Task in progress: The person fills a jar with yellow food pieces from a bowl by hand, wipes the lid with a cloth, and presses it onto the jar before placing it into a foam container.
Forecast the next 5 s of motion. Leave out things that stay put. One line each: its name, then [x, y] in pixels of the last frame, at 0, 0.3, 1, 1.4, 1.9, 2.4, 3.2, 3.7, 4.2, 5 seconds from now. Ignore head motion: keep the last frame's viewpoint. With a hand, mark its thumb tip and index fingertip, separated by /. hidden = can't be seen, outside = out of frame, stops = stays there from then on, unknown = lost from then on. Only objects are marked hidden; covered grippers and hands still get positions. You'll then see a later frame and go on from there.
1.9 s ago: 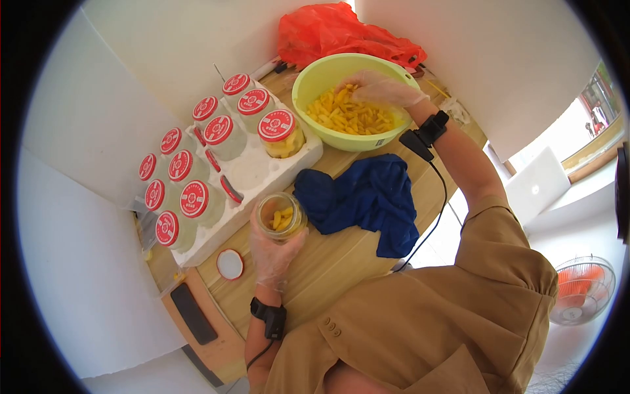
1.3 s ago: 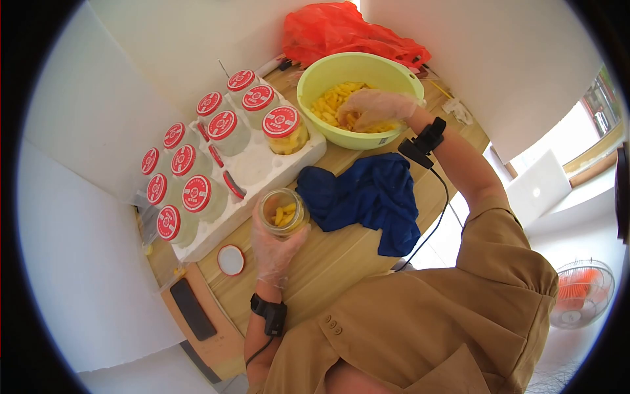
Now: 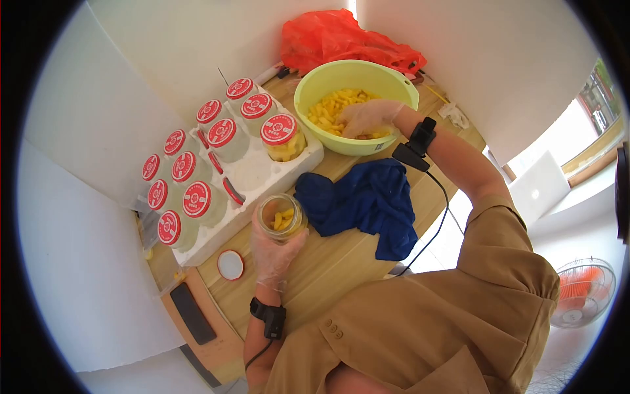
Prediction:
right hand: [344, 139]/[344, 135] [337, 114]/[326, 107] [334, 142]/[324, 135] [338, 112]/[328, 107] [347, 114]/[335, 112] [348, 130]/[341, 127] [335, 116]/[335, 121] [330, 108]/[327, 109] [330, 130]/[323, 122] [338, 127]/[343, 127]

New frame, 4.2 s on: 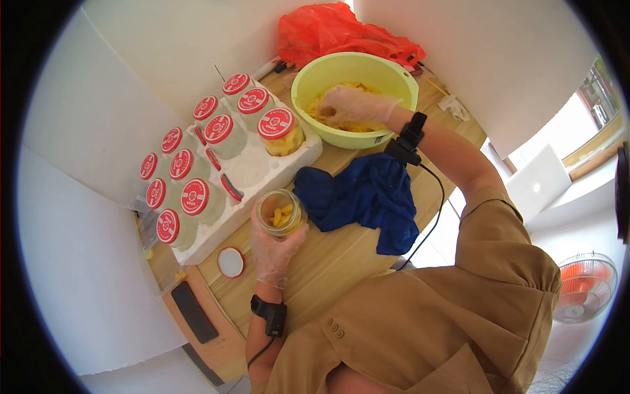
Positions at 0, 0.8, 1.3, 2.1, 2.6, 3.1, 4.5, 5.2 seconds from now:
yellow food piece: hidden hidden hidden [323, 109] [267, 222] hidden hidden hidden
right hand: [328, 123]/[322, 116] [336, 121]/[342, 120] [331, 104]/[333, 108] [319, 105]/[318, 108] [272, 208]/[267, 204] [336, 107]/[334, 106] [267, 201]/[267, 197] [287, 157]/[280, 159]

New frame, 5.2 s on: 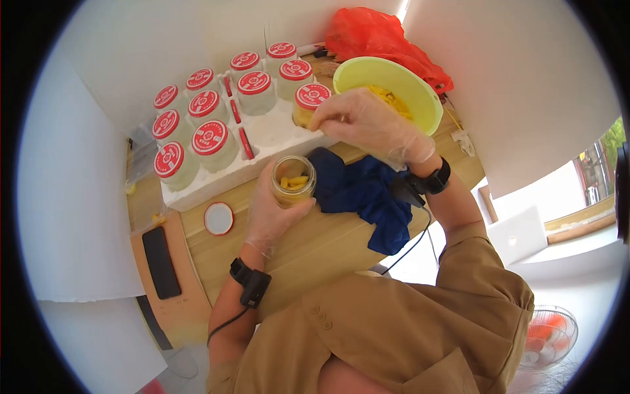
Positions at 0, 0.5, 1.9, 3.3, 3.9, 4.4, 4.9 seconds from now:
yellow food piece: hidden hidden hidden hidden [362, 91] [305, 150] [294, 175]
right hand: [328, 126]/[318, 126] [378, 112]/[374, 110] [364, 100]/[359, 96] [366, 100]/[361, 96] [366, 84]/[358, 84] [312, 141]/[294, 142] [293, 167]/[288, 167]

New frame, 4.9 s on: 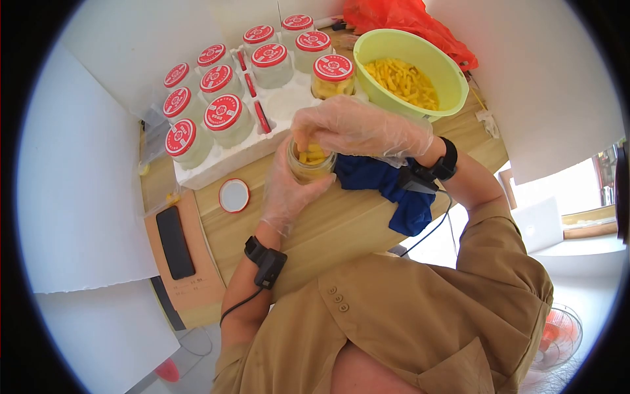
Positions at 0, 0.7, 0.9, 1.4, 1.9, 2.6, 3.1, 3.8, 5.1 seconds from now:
right hand: [312, 140]/[306, 140] [396, 72]/[389, 71] [396, 79]/[391, 76] [390, 93]/[390, 86] [395, 82]/[398, 76] [398, 85]/[397, 80] [401, 107]/[406, 101] [396, 89]/[399, 86] [382, 87]/[376, 87]

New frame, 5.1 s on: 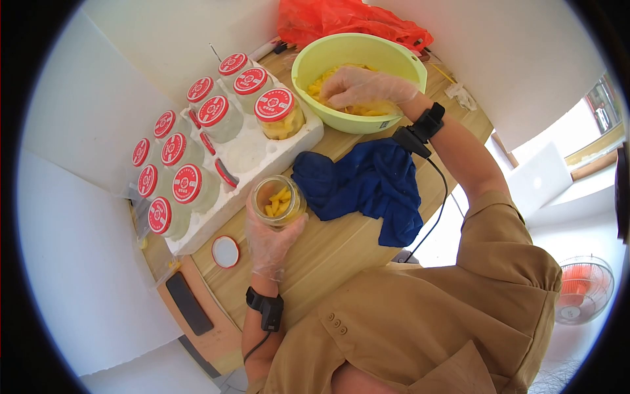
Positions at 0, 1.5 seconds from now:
right hand: [330, 105]/[327, 105] [265, 197]/[258, 190]

